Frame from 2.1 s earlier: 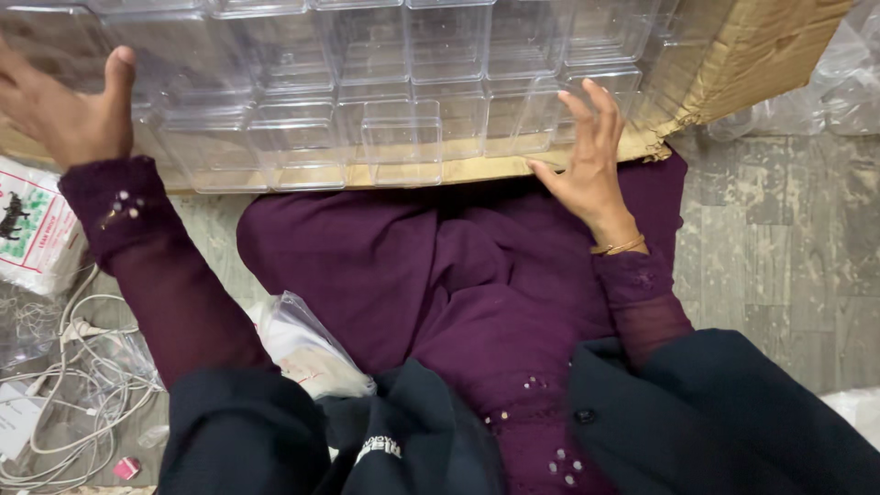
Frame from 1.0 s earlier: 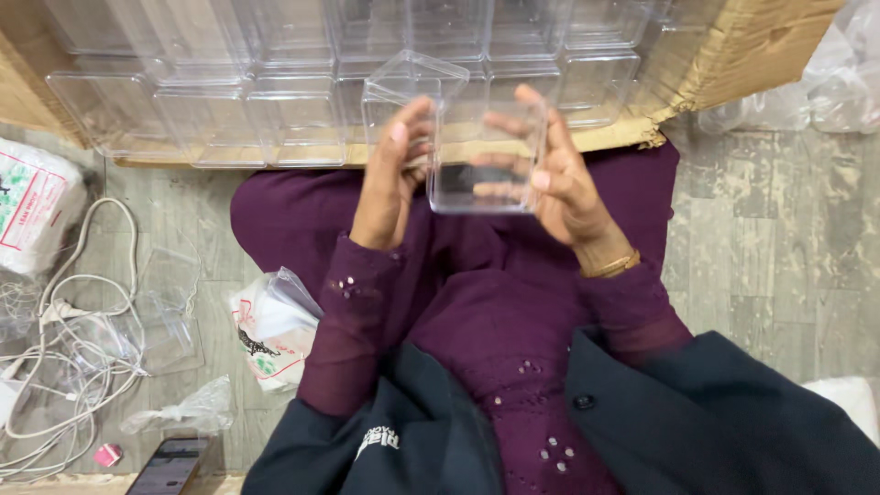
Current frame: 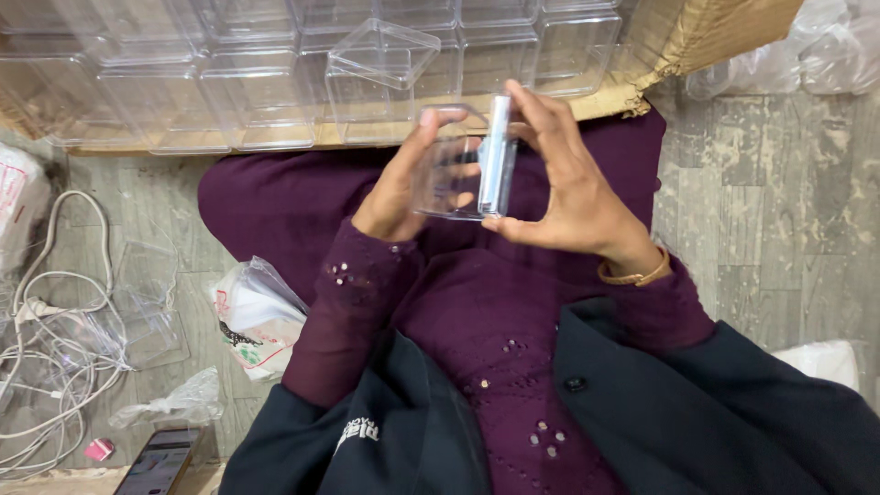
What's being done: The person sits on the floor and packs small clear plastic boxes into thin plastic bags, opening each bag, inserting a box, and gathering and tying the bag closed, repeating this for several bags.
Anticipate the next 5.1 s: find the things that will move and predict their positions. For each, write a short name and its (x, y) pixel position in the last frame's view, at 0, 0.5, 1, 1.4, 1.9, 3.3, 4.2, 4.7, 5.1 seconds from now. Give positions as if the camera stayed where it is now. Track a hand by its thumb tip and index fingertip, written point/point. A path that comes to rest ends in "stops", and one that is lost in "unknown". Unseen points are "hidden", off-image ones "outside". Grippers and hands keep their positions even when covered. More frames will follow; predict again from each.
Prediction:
clear plastic box: (462, 162) (479, 150) (482, 174) (473, 199) (473, 223) (445, 93) stops
printed packet of milk bags: (257, 319) (257, 319) (257, 319) (257, 319) (257, 319) (341, 258) (362, 275) stops
left hand: (421, 117)/(462, 115) (454, 106)/(482, 100) (477, 150)/(476, 109) (498, 232)/(513, 184) (495, 219)/(499, 194) (320, 187)/(300, 175) (331, 198)/(327, 170) (364, 180)/(370, 154) (460, 107)/(494, 85)
right hand: (491, 224)/(515, 86) (496, 221)/(521, 97) (503, 221)/(505, 123) (498, 251)/(498, 133) (487, 252)/(487, 135) (571, 92)/(575, 76) outside unknown

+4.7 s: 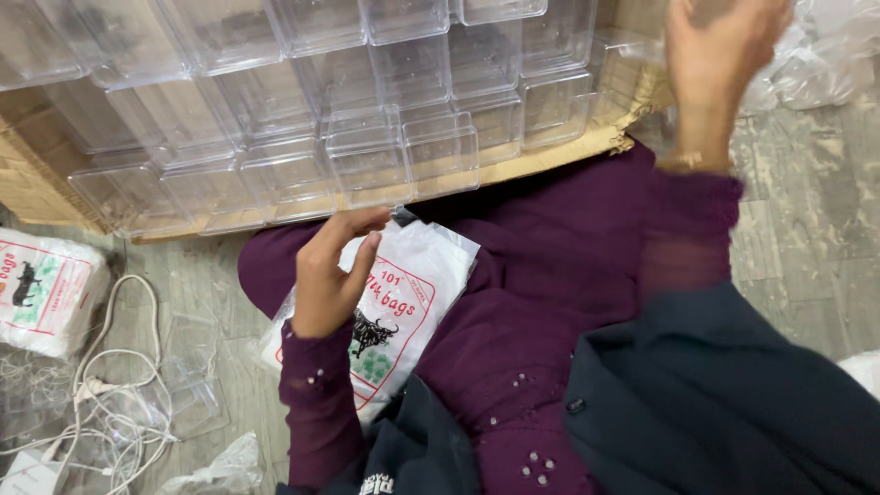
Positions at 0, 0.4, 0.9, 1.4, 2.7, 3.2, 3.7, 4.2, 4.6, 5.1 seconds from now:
clear plastic box: hidden (511, 180) (489, 203) (492, 204) (515, 132) stops
printed packet of milk bags: (385, 316) (385, 316) (385, 316) (385, 316) (374, 325) (363, 319) stops
thin plastic bag: hidden hidden hidden hidden hidden (463, 246) (489, 231) (510, 239) (515, 175) (569, 234)
left hand: (377, 234)/(381, 211) (457, 161)/(486, 139) (457, 175)/(470, 161) (472, 178)/(484, 163) (345, 301)/(328, 273) (434, 246)/(419, 197) (491, 210)/(493, 182) (467, 203)/(474, 213) (459, 153)/(457, 165) (497, 179)/(484, 192)

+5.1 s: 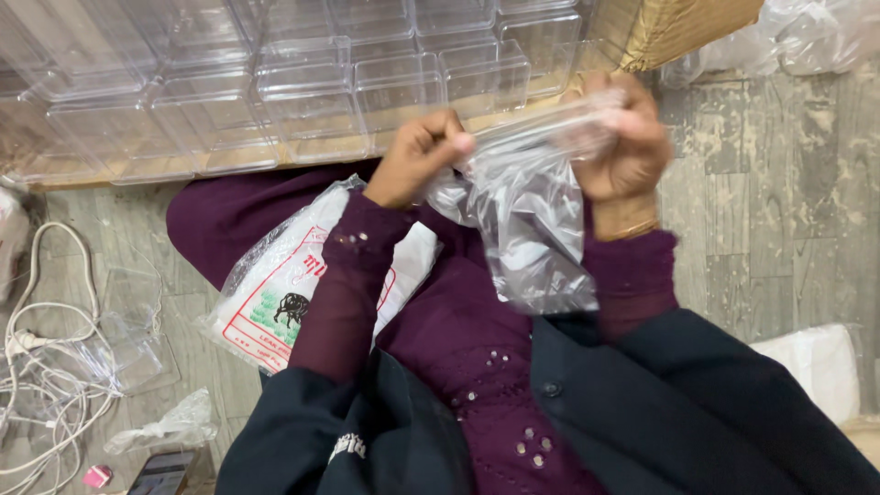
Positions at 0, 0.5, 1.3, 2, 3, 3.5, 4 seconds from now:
clear plastic box: (399, 96) (399, 96) (399, 96) (399, 96) (399, 96) (399, 96) (475, 144)
clear plastic box: (484, 80) (484, 80) (535, 254) (721, 53) (727, 64) stops
thin plastic bag: (533, 206) (500, 157) (538, 227) (720, 53) (727, 71) stops
thin plastic bag: hidden hidden hidden (494, 175) (517, 193) (437, 130) (478, 158)
left hand: (463, 136)/(449, 150) (440, 95)/(437, 69) (533, 106)/(534, 102) (478, 118)/(496, 117) (469, 236)/(464, 227) (365, 110)/(361, 84) (424, 120)/(432, 115)
right hand: (597, 120)/(594, 128) (556, 88)/(525, 52) (585, 161)/(545, 164) (773, 41)/(745, 59) (537, 127)/(531, 137) (463, 75)/(434, 55) (519, 114)/(511, 107)

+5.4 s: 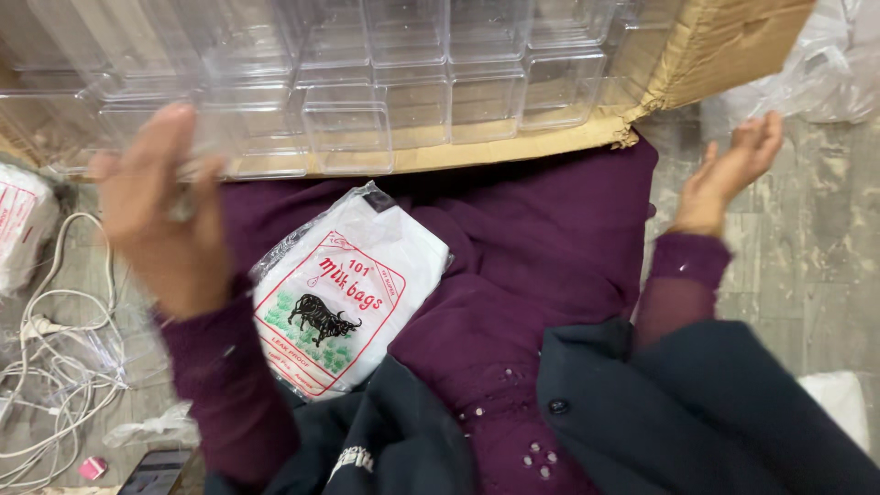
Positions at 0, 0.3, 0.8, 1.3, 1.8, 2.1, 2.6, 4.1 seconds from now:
printed packet of milk bags: (344, 293) (344, 293) (344, 293) (339, 299) (342, 311) (335, 319) (276, 289) (276, 289)
bunch of thin white plastic bags: hidden hidden hidden hidden (405, 233) (392, 223) (385, 150) (357, 284)
left hand: (219, 173)/(193, 139) (195, 263)/(168, 254) (168, 243)/(168, 225) (304, 234)/(302, 206) (376, 248)/(365, 198) (366, 263)/(351, 211) (301, 245)/(305, 192) (320, 205)/(305, 152)
right hand: (753, 121)/(777, 109) (650, 129)/(671, 98) (453, 203)/(442, 193) (412, 208)/(415, 202) (402, 220)/(404, 218) (396, 185)/(392, 179) (422, 156)/(424, 145) (364, 228)/(364, 213)

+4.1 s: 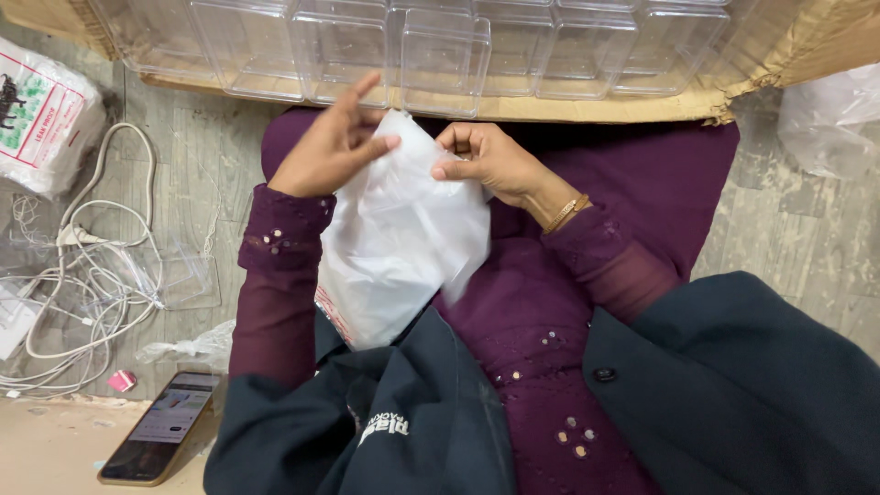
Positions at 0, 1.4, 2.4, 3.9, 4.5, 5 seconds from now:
clear plastic box: (443, 62) hidden (518, 225) hidden hidden hidden
thin plastic bag: hidden (521, 44) (513, 203) hidden hidden hidden
bunch of thin white plastic bags: (406, 234) (443, 233) stops
left hand: (395, 143)/(385, 86) (406, 56)/(408, 20) (533, 89)/(529, 88) (479, 103)/(481, 103) (449, 68)/(454, 55) (436, 108)/(438, 94)
right hand: (435, 174)/(434, 159) (515, 53)/(510, 30) (569, 178)/(543, 163) unknown

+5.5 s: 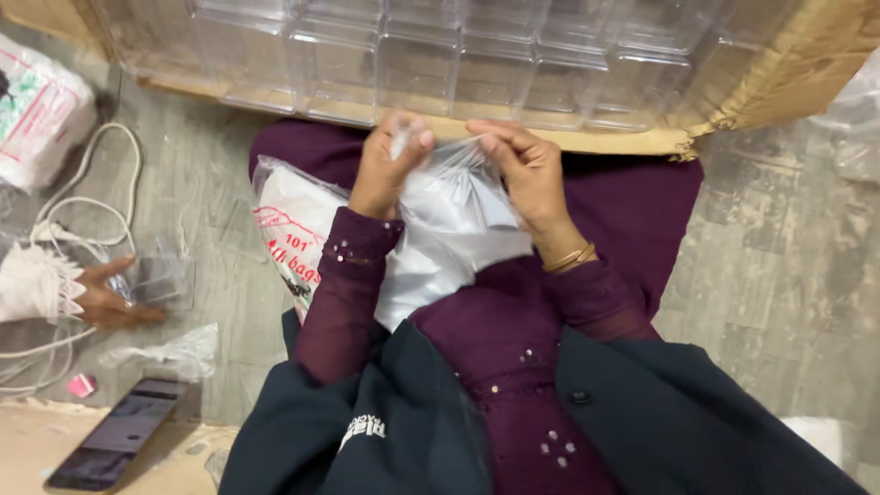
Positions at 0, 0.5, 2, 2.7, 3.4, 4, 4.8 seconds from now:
clear plastic box: hidden hidden (568, 255) (795, 141) hidden hidden hidden
thin plastic bag: (457, 186) (532, 177) (576, 229) (795, 141) hidden hidden hidden
thin plastic bag: hidden hidden hidden hidden (600, 175) (582, 202) (597, 167)
left hand: (428, 137)/(427, 134) (498, 104)/(482, 99) (607, 136)/(605, 137) (588, 115)/(597, 116) (619, 136)/(610, 129) (577, 102)/(572, 119) (579, 85)/(568, 88)
right hand: (489, 142)/(478, 130) (601, 109)/(595, 99) (643, 199)/(598, 195) (749, 171)/(804, 168) (643, 144)/(635, 131) (681, 147)/(657, 163) (673, 113)/(686, 82)

